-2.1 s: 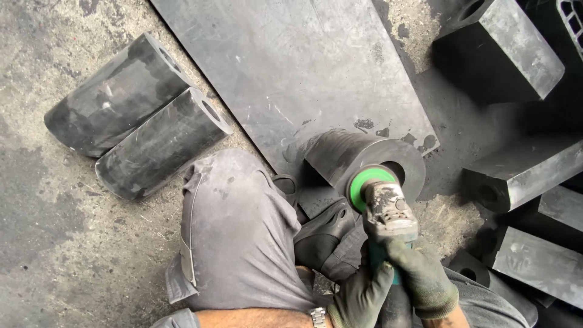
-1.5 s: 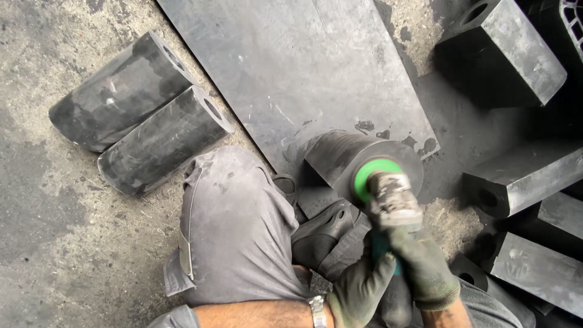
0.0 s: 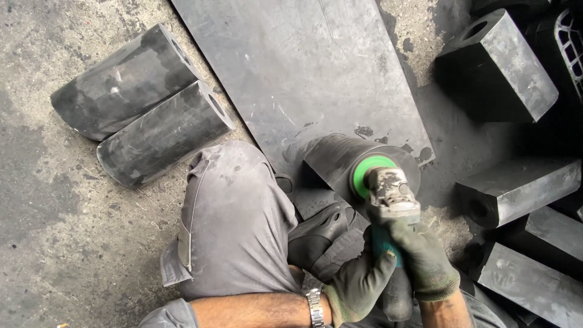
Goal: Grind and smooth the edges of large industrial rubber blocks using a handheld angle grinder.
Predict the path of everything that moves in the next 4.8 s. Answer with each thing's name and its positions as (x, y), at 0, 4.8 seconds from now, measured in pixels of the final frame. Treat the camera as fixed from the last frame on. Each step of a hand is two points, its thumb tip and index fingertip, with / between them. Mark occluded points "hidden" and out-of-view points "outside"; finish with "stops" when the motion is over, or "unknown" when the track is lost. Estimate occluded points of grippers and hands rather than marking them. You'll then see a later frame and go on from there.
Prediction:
left hand: (394, 253)/(390, 254) (402, 259)/(391, 269)
right hand: (402, 227)/(397, 218) (402, 240)/(392, 215)

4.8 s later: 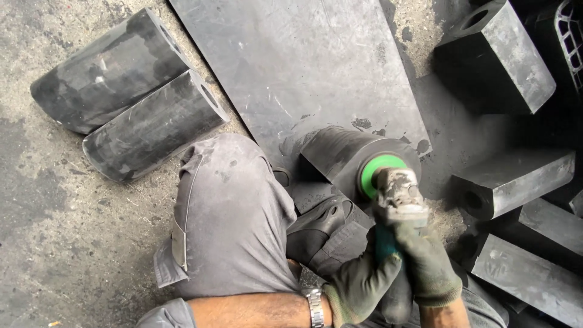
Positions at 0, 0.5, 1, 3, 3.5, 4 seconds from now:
teal angle grinder with green disc: (395, 224) (379, 231) (398, 213) (383, 234) (387, 242) (386, 244)
right hand: (397, 234)/(387, 208) (389, 243)/(376, 221) (400, 226)/(382, 211) (387, 249)/(374, 233) (390, 255)/(375, 237) (391, 259)/(378, 242)

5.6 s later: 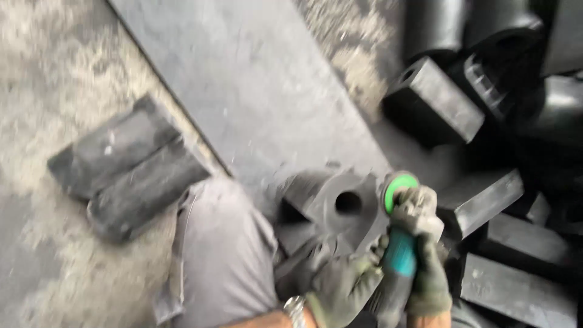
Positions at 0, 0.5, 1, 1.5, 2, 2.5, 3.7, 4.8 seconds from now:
teal angle grinder with green disc: (404, 244) (382, 271) (365, 291) (434, 285) (442, 286) (451, 291) (434, 286) (432, 283)
left hand: (379, 275)/(376, 265) (317, 262)/(304, 229) (327, 319)/(308, 278) (381, 272)/(372, 223) (374, 206)/(376, 171) (401, 259)/(407, 231) (367, 285)/(369, 238) (360, 246)/(344, 201)

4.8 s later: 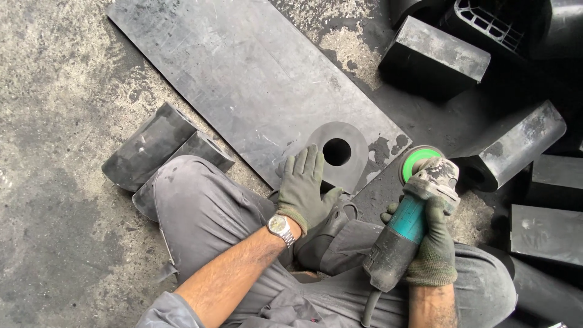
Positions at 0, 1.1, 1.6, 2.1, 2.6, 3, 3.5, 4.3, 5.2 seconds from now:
teal angle grinder with green disc: (412, 214) (406, 215) (409, 215) (394, 227) (413, 218) (418, 221) (418, 225) (349, 232) (340, 214)
left hand: (338, 189)/(317, 149) (361, 171)/(342, 134) (371, 175)/(356, 140) (374, 272)/(351, 273) (350, 194)/(332, 159) (376, 184)/(368, 147) (371, 192)/(363, 152) (339, 264)/(331, 281) (327, 242)/(328, 256)
right hand: (439, 200)/(406, 194) (429, 198)/(400, 197) (434, 201)/(401, 197) (418, 215)/(384, 208) (413, 224)/(404, 209) (419, 226)/(407, 214) (420, 230)/(408, 214) (347, 235)/(339, 230) (338, 222)/(334, 218)

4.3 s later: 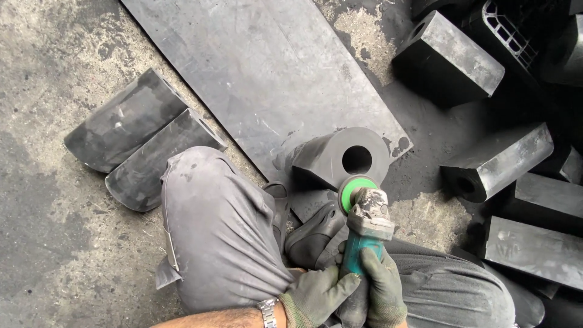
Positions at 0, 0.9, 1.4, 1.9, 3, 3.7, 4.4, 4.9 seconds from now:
teal angle grinder with green disc: (364, 244) (359, 226) (367, 237) (369, 241) (358, 233) (374, 250) (366, 235) (370, 240)
left hand: (355, 279)/(336, 287) (350, 259)/(339, 265) (353, 267)/(337, 276) (355, 269)/(337, 277) (349, 267)/(337, 275) (363, 284)/(337, 294) (355, 265)/(342, 276) (356, 268)/(337, 281)
right hand: (366, 250)/(352, 239) (358, 235)/(349, 225) (363, 246)/(352, 237) (366, 250)/(355, 241) (356, 244)/(347, 236) (372, 264)/(361, 253) (365, 249)/(353, 242) (365, 250)/(356, 240)

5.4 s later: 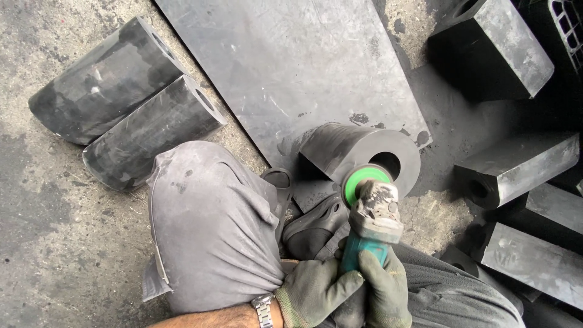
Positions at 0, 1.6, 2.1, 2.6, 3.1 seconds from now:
teal angle grinder with green disc: (370, 239) (390, 230) (402, 214) (400, 220) (408, 211)
left hand: (361, 275)/(342, 278) (399, 297)/(391, 291) (396, 256)/(388, 263) (402, 257)/(393, 259) (402, 258)/(393, 262)
right hand: (368, 252)/(357, 234) (371, 242)/(378, 219) (382, 224)/(384, 210) (383, 228)/(385, 211) (387, 220)/(391, 204)

